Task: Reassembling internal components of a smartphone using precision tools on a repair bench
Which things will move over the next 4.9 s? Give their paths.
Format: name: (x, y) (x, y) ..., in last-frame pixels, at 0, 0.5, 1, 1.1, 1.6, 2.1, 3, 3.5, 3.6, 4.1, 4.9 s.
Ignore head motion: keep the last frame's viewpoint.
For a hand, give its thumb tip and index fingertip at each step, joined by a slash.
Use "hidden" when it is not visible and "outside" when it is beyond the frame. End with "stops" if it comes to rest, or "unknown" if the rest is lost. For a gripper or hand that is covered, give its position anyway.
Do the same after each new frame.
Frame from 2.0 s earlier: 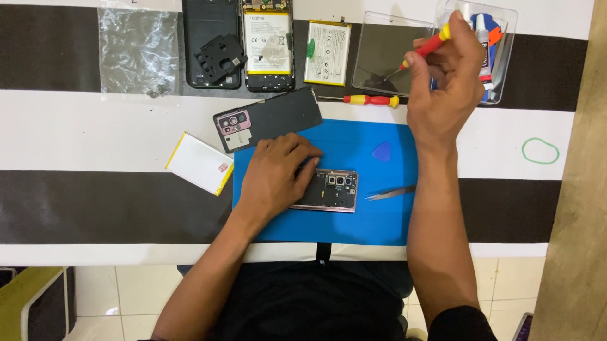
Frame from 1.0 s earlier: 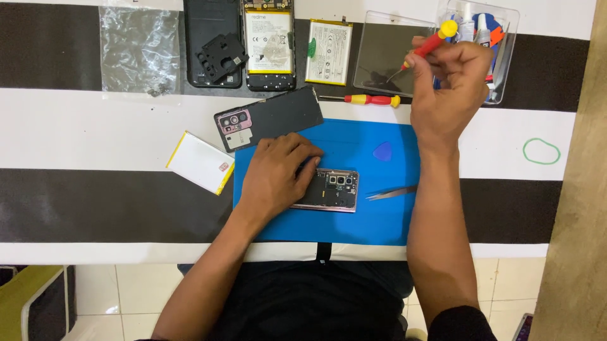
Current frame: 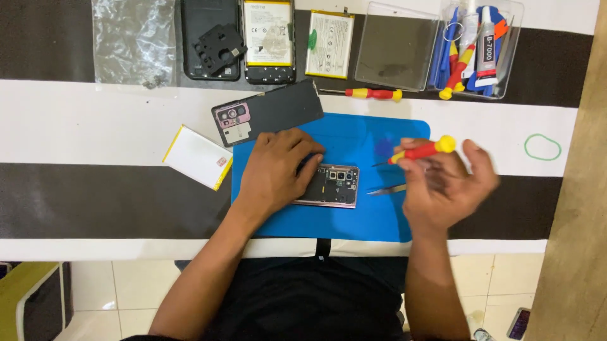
red and yellow screwdriver: (415, 153) (401, 161) stops
right hand: (406, 154)/(463, 147) (388, 164)/(438, 149) (387, 163)/(433, 150) (386, 163)/(433, 150) (390, 162)/(435, 150) (390, 163)/(435, 150) (389, 163)/(434, 151) (390, 164)/(439, 150) (391, 165)/(436, 150) stops

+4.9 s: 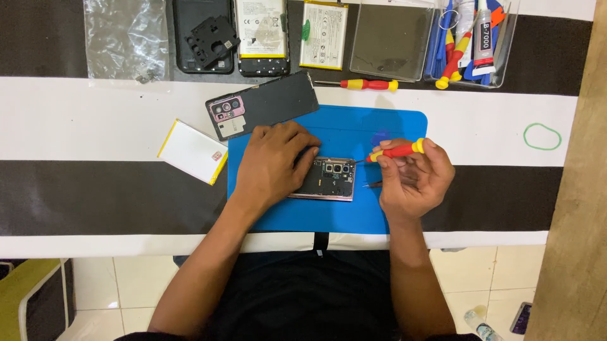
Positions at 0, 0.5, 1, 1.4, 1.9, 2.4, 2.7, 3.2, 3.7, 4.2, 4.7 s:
red and yellow screwdriver: (393, 153) (393, 154) (395, 155) (395, 156) (395, 157) (396, 158) (397, 157) (385, 149) (324, 133) (330, 139) (333, 140)
metal tweezers: (377, 185) (377, 185) (377, 185) (377, 185) (377, 185) (377, 185) (377, 185) (377, 185) (379, 173) (382, 160) (382, 160)
left hand: (316, 148)/(316, 144) (316, 147)/(317, 143) (315, 148)/(316, 144) (315, 148)/(316, 144) (316, 149)/(316, 144) (316, 150)/(316, 144) (317, 149)/(319, 143) (369, 165)/(385, 139) (339, 152)/(340, 125) (341, 160)/(344, 136) (340, 161)/(345, 139)
right hand: (383, 156)/(428, 141) (383, 155)/(428, 143) (387, 158)/(430, 145) (387, 158)/(428, 148) (386, 159)/(428, 150) (387, 159)/(429, 150) (389, 160)/(432, 150) (377, 173)/(428, 132) (402, 177)/(404, 174) (384, 151)/(373, 162) (382, 150)/(371, 163)

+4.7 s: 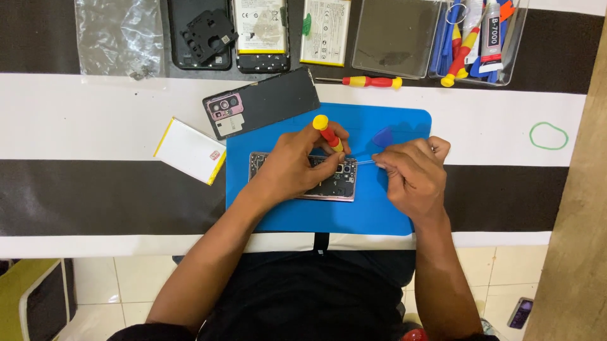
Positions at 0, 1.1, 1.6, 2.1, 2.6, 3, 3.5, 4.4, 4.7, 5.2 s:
metal tweezers: (383, 160) (382, 160) (383, 160) (382, 161) (382, 160) (381, 160) (391, 149) (413, 131) (396, 142) (382, 129)
left hand: (340, 161)/(345, 138) (343, 163)/(347, 136) (343, 161)/(346, 136) (345, 161)/(345, 137) (343, 161)/(345, 136) (346, 161)/(344, 138) (342, 157)/(345, 140) (343, 157)/(349, 146) (345, 158)/(351, 145) (345, 166)/(349, 150)
right hand: (383, 150)/(372, 163) (379, 150)/(370, 162) (379, 149)/(370, 163) (382, 150)/(370, 163) (381, 150)/(371, 163) (381, 154)/(370, 164) (387, 147)/(379, 148) (414, 122)/(412, 122) (375, 143)/(386, 144) (371, 139)/(368, 136)

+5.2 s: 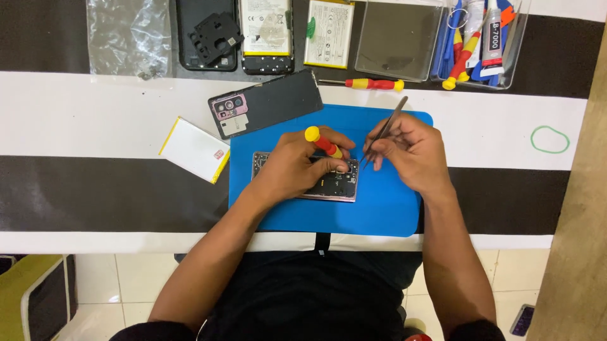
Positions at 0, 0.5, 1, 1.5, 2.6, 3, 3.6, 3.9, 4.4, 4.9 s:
red and yellow screwdriver: (329, 148) (325, 141) (323, 142) (322, 141) (323, 141) (321, 140) (322, 140) (319, 139) (273, 148) (272, 154)
metal tweezers: (385, 130) (374, 126) (369, 126) (360, 125) (367, 120) (402, 154) (393, 191) (388, 212) (389, 198) (403, 140)
left hand: (348, 166)/(353, 151) (343, 156)/(345, 144) (343, 156)/(345, 143) (343, 154)/(345, 142) (342, 154)/(344, 140) (342, 153)/(343, 140) (343, 153)/(344, 140) (341, 151)/(343, 138) (294, 160)/(295, 146) (300, 165)/(300, 154)
right hand: (374, 141)/(372, 137) (363, 136)/(361, 135) (359, 138)/(357, 138) (349, 135)/(356, 145) (356, 127)/(362, 142) (390, 157)/(394, 156) (376, 190)/(384, 189) (372, 209)/(377, 212) (376, 190)/(371, 194) (384, 138)/(388, 138)

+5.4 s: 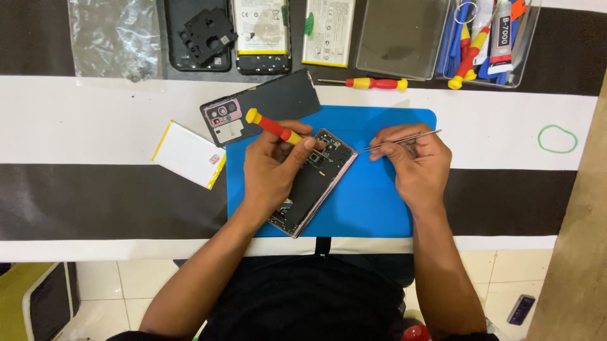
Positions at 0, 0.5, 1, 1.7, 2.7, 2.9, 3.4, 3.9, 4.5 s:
metal tweezers: (400, 141) (400, 144) (403, 139) (394, 167) (386, 185) (384, 184) (388, 182) (390, 184) (379, 192)
right hand: (383, 139)/(388, 140) (383, 137)/(388, 145) (391, 132)/(393, 140) (377, 157)/(385, 160) (371, 165)/(372, 176) (370, 167)/(374, 177) (373, 164)/(373, 180) (377, 168)/(377, 180) (368, 174)/(369, 191)

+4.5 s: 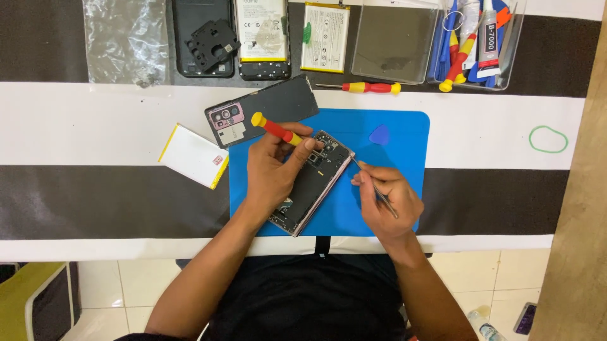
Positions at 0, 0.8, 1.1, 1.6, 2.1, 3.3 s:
red and yellow screwdriver: (285, 134) (284, 134) (285, 134) (285, 134) (284, 134) (266, 157)
metal tweezers: (376, 189) (376, 190) (372, 191) (374, 191) (379, 190) (379, 170)
opened smartphone with pink frame: (310, 183) (310, 183) (311, 183) (310, 184) (310, 184) (320, 197)
left hand: (311, 141)/(310, 129) (311, 142)/(310, 130) (310, 141)/(309, 129) (311, 142)/(309, 129) (310, 142)/(308, 129) (290, 157)/(290, 148)
right hand: (365, 171)/(366, 188) (364, 171)/(368, 188) (358, 172)/(364, 190) (365, 171)/(366, 189) (369, 169)/(369, 188) (367, 169)/(377, 164)

